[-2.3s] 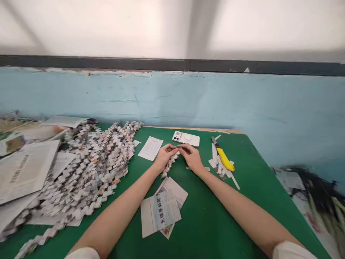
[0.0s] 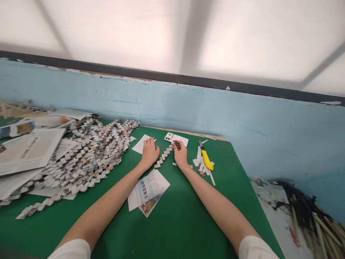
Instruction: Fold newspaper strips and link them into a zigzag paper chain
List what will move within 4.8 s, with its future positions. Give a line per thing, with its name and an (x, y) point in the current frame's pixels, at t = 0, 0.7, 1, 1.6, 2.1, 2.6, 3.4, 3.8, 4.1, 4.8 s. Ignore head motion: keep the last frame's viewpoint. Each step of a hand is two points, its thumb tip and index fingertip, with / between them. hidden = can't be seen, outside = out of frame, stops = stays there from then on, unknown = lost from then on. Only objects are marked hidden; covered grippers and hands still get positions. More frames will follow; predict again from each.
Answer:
white newspaper piece: (142, 144) (153, 141) (161, 149) (163, 145) (165, 149) (165, 147) (165, 149) (162, 144) stops
left hand: (157, 146)/(156, 139) (154, 143)/(154, 144) (161, 145)/(163, 145) (162, 147)/(162, 143) (158, 141)/(164, 143) (165, 149)/(165, 145) (165, 149)/(166, 145) (162, 144)/(162, 142) (162, 144)/(162, 142) (161, 143)/(163, 145)
right hand: (174, 144)/(173, 142) (171, 145)/(170, 144) (172, 144)/(169, 142) (172, 144)/(174, 145) (177, 148)/(174, 149) (173, 143)/(174, 141) (174, 144)/(175, 141) (171, 147)/(169, 140) (168, 149)/(164, 142) (168, 149)/(164, 142)

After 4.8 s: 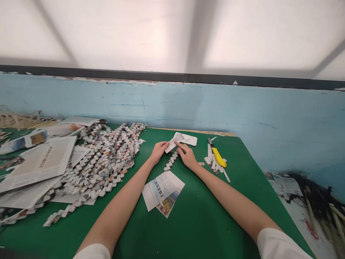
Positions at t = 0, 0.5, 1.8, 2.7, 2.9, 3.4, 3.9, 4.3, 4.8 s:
white newspaper piece: (173, 143) (175, 149) (174, 145) (177, 145) (177, 146) (178, 146) stops
left hand: (171, 142)/(173, 145) (174, 147)/(174, 150) (171, 144)/(171, 143) (175, 147)/(176, 146) (175, 147)/(176, 147) (176, 147)/(177, 151) (177, 147)/(176, 153) (176, 147)/(177, 152) (178, 148)/(177, 155)
right hand: (178, 148)/(174, 142) (184, 143)/(181, 138) (184, 144)/(182, 143) (186, 142)/(182, 139) (182, 143)/(180, 147) (182, 143)/(181, 149) (182, 142)/(182, 150) (187, 140)/(185, 148) (182, 143)/(182, 149)

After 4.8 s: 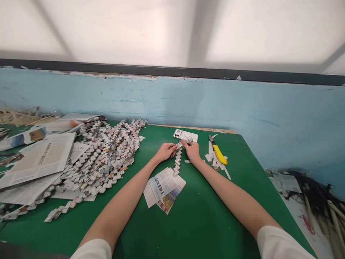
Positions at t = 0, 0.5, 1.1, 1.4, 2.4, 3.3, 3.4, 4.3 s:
left hand: (179, 145)/(178, 152) (175, 141)/(175, 147) (175, 143)/(176, 140) (179, 147)/(179, 142) (175, 143)/(175, 141) (177, 145)/(177, 145) (178, 146)/(178, 146) (179, 146)/(178, 151)
right hand: (182, 140)/(182, 146) (189, 138)/(188, 144) (187, 140)/(186, 138) (186, 140)/(185, 139) (183, 141)/(182, 139) (187, 140)/(184, 142) (187, 139)/(184, 141) (182, 141)/(177, 144)

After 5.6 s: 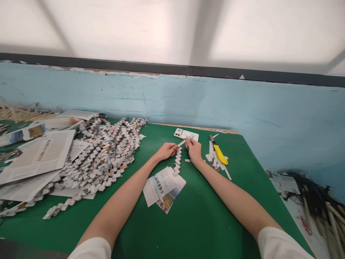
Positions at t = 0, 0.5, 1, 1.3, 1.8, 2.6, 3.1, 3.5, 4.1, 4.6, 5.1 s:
white newspaper piece: (183, 142) (183, 141) (179, 144) stops
right hand: (186, 138)/(183, 142) (197, 135)/(189, 138) (182, 143)/(178, 139) (181, 145)/(175, 141) (182, 144)/(177, 139) (179, 144)/(175, 141) (179, 143)/(176, 140) (181, 141)/(181, 149) (178, 143)/(178, 148) (179, 142)/(180, 150) (181, 141)/(182, 148)

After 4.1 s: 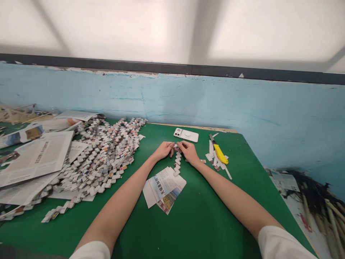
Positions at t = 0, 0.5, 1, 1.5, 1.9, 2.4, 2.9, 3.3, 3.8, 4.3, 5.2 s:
white newspaper piece: (176, 145) (177, 145) (178, 144) (175, 146) (176, 145) (175, 144) (176, 145) (175, 147) (174, 145) (176, 142) (174, 137)
left hand: (176, 142)/(176, 151) (177, 143)/(177, 152) (177, 142)/(177, 150) (176, 142)/(174, 149) (175, 141)/(174, 147) (174, 140)/(172, 146) (174, 140)/(172, 145) (174, 142)/(172, 147) (173, 140)/(171, 145) (177, 143)/(175, 146) (175, 140)/(175, 141)

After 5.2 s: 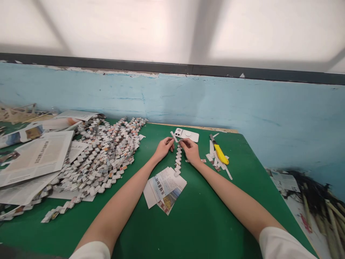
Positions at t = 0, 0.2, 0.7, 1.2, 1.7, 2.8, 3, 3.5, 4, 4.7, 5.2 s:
white newspaper piece: (175, 137) (173, 138) (172, 139) (174, 139) (175, 140) (174, 138) (173, 139) (177, 139) (180, 142) (177, 143) (177, 145)
left hand: (175, 140)/(175, 141) (176, 140)/(174, 147) (174, 139)/(173, 145) (176, 141)/(174, 147) (178, 145)/(175, 147) (177, 143)/(175, 145) (178, 144)/(176, 145) (178, 145)/(175, 148) (180, 147)/(179, 150) (178, 145)/(180, 147) (180, 147)/(180, 149)
right hand: (181, 142)/(180, 143) (179, 143)/(178, 144) (178, 144)/(178, 146) (176, 147)/(177, 150) (176, 147)/(178, 150) (176, 146)/(176, 150) (175, 146)/(176, 150) (179, 143)/(178, 144) (181, 142)/(180, 144) (180, 143)/(176, 143) (179, 143)/(177, 143)

